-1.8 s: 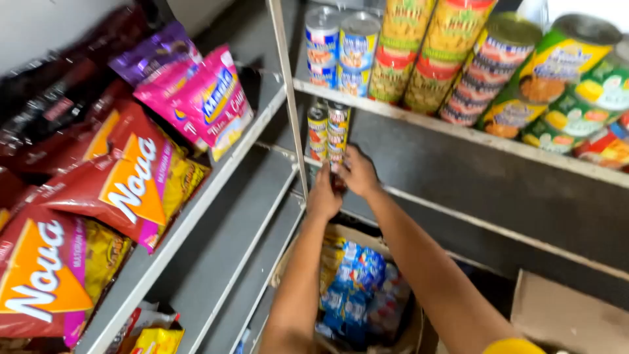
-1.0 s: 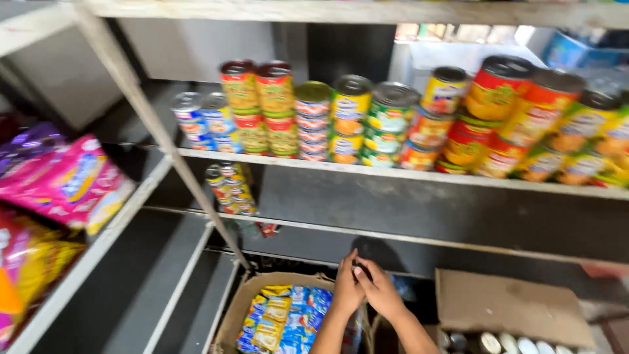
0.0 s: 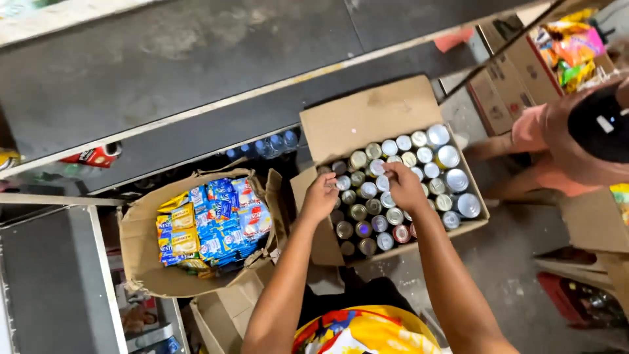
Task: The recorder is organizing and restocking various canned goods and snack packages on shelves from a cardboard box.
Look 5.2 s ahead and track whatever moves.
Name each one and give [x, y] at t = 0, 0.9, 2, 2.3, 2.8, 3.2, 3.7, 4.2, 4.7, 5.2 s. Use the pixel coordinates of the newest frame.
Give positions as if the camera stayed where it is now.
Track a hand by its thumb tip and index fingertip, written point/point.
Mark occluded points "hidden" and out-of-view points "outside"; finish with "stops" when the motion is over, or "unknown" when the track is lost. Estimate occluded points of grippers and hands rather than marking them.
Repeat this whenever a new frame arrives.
yellow Young's Town can: hidden hidden [348, 190] [339, 194] [332, 195] [331, 193] [327, 193] [326, 207] [329, 210] [330, 193]
green and orange Fresca tuna can: hidden hidden [358, 218] [358, 218] [358, 218] [358, 218] [358, 218] [359, 221] [367, 203] [363, 200]
green Fresca tuna can: hidden hidden hidden [366, 203] [363, 199] [363, 187] [364, 192] hidden hidden hidden
left hand: [337, 188]/[334, 175] [360, 203]/[365, 190] [359, 200]/[347, 184] [351, 204]/[336, 186] [345, 202]/[331, 186] [342, 201]/[331, 185] [337, 201]/[326, 186] [338, 214]/[328, 199] [341, 216]/[333, 203] [348, 197]/[335, 184]
right hand: [392, 180]/[385, 168] [376, 189]/[379, 170] [362, 181]/[363, 185] [361, 215]/[364, 195] [358, 196]/[362, 183] [362, 182]/[363, 175] [363, 207]/[361, 186] [359, 232]/[348, 213] [374, 211]/[367, 192] [369, 211]/[363, 187]

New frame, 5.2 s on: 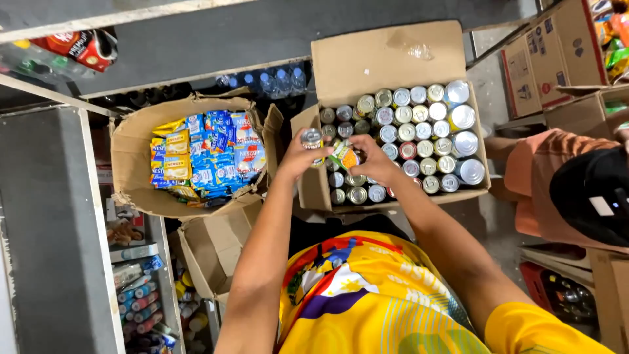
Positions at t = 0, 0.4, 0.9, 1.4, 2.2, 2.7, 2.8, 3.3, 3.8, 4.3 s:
yellow Young's Town can: [313, 144] [309, 143] [199, 130] [55, 111] [149, 116] [290, 163] [298, 174] [298, 186] [286, 193] [275, 176]
green and orange Fresca tuna can: [344, 155] [337, 150] [218, 96] [35, 3] hidden hidden hidden hidden [58, 10] [58, 10]
green Fresca tuna can: [358, 196] [358, 196] [358, 196] [358, 196] [358, 196] [358, 196] [358, 196] [340, 197] [320, 199] [313, 156]
left hand: [330, 150]/[320, 135] [328, 144]/[317, 135] [207, 118]/[203, 115] [68, 101]/[53, 92] [169, 123]/[151, 104] [303, 168]/[295, 157] [315, 178]/[304, 168] [318, 188]/[305, 179] [304, 192]/[291, 183] [287, 170]/[277, 161]
right hand: [351, 170]/[350, 144] [336, 163]/[332, 139] [217, 117]/[212, 85] [28, 29]/outside [193, 73]/[193, 64] [344, 178]/[329, 173] [350, 193]/[329, 191] [359, 210]/[336, 204] [331, 208]/[317, 190] [329, 170]/[325, 152]

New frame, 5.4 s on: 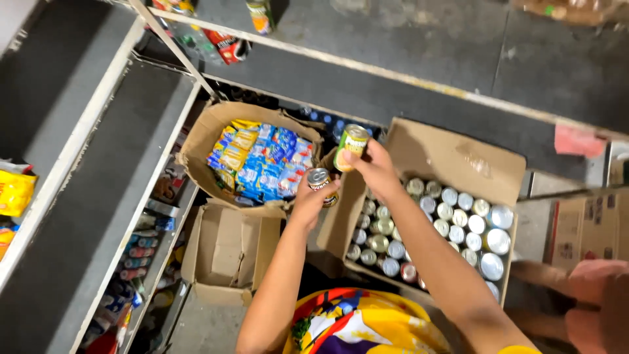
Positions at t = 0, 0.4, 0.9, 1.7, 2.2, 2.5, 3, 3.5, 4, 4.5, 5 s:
yellow Young's Town can: [320, 184] [261, 119] [224, 77] [208, 69] [212, 71] [216, 74] [237, 94] [345, 188] [382, 210] stops
green Fresca tuna can: [351, 148] [289, 77] [248, 35] outside outside stops
green Fresca tuna can: hidden hidden hidden hidden hidden hidden hidden [381, 258] [381, 258] [387, 250] [392, 251]
left hand: [338, 183]/[328, 172] [278, 116]/[268, 104] [238, 78]/[228, 56] [219, 71]/[210, 46] [224, 72]/[216, 48] [231, 77]/[216, 52] [251, 99]/[237, 72] [356, 201]/[360, 174] [393, 223]/[395, 201] [392, 222]/[390, 200] [393, 224]/[390, 202]
right hand: [346, 156]/[349, 144] [283, 84]/[285, 72] [238, 47]/[243, 20] outside outside [246, 7]/outside [267, 67]/[276, 47] [389, 196]/[394, 179] [394, 259]/[402, 233] [397, 255]/[394, 231] [406, 255]/[404, 235]

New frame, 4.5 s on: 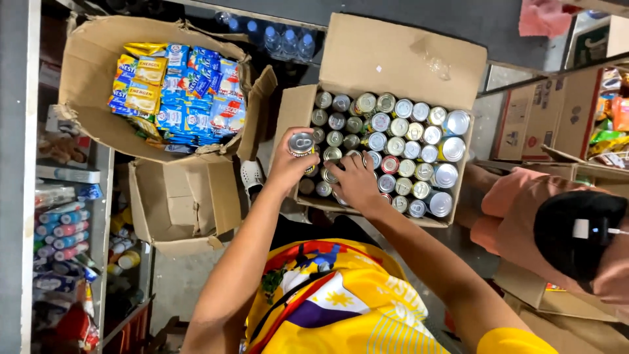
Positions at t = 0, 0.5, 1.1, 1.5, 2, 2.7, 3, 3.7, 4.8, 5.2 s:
yellow Young's Town can: [302, 148] [302, 150] [301, 144] [289, 128] [263, 124] [142, 56] [74, 2] outside outside outside
green Fresca tuna can: [331, 174] [335, 175] [340, 133] [327, 133] [307, 128] [216, 70] outside outside outside outside
left hand: [318, 158]/[312, 133] [319, 160]/[312, 135] [318, 155]/[313, 121] [308, 138]/[302, 111] [287, 130]/[270, 109] [155, 49]/[133, 29] outside outside outside outside
right hand: [333, 186]/[326, 163] [340, 187]/[336, 166] [339, 162]/[359, 141] [320, 157]/[340, 128] [291, 153]/[299, 122] [179, 74]/[185, 55] outside outside outside outside

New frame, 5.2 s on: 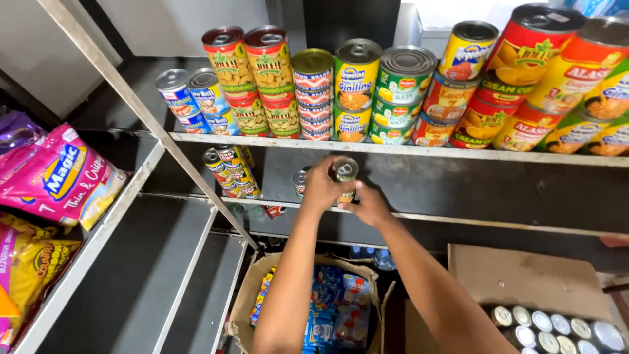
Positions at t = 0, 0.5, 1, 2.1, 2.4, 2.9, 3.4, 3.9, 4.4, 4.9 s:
left hand: [358, 183]/[344, 160] [363, 184]/[341, 165] [362, 187]/[338, 168] [350, 189]/[338, 161] [351, 194]/[328, 164] [354, 200]/[328, 173] [420, 265]/[400, 245] [492, 330]/[498, 322] outside/[517, 352] outside
right hand: [340, 205]/[350, 183] [339, 205]/[347, 187] [344, 198]/[355, 182] [339, 204]/[344, 181] [342, 202]/[345, 178] [348, 203]/[349, 180] [408, 266]/[404, 249] [521, 353]/[516, 342] outside outside

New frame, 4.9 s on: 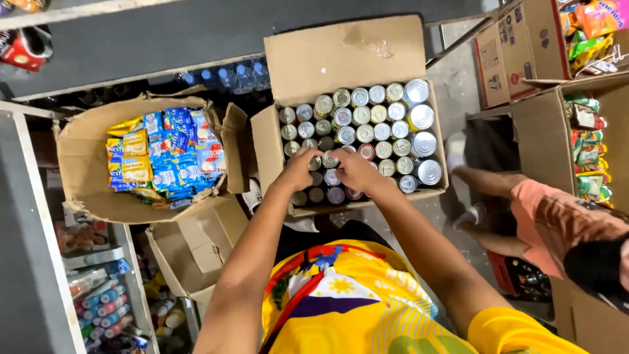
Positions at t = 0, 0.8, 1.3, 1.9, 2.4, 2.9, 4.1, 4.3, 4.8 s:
green Fresca tuna can: [330, 159] [313, 159] [301, 145] [219, 136] [90, 108] outside outside outside outside
left hand: [307, 176]/[320, 154] [306, 160]/[301, 145] [296, 164]/[292, 148] [229, 161]/[216, 141] [123, 134]/[101, 112] outside outside stops
right hand: [337, 174]/[329, 156] [320, 184]/[318, 154] [310, 135]/[312, 123] [217, 127]/[218, 107] [78, 129]/[71, 96] outside outside outside outside

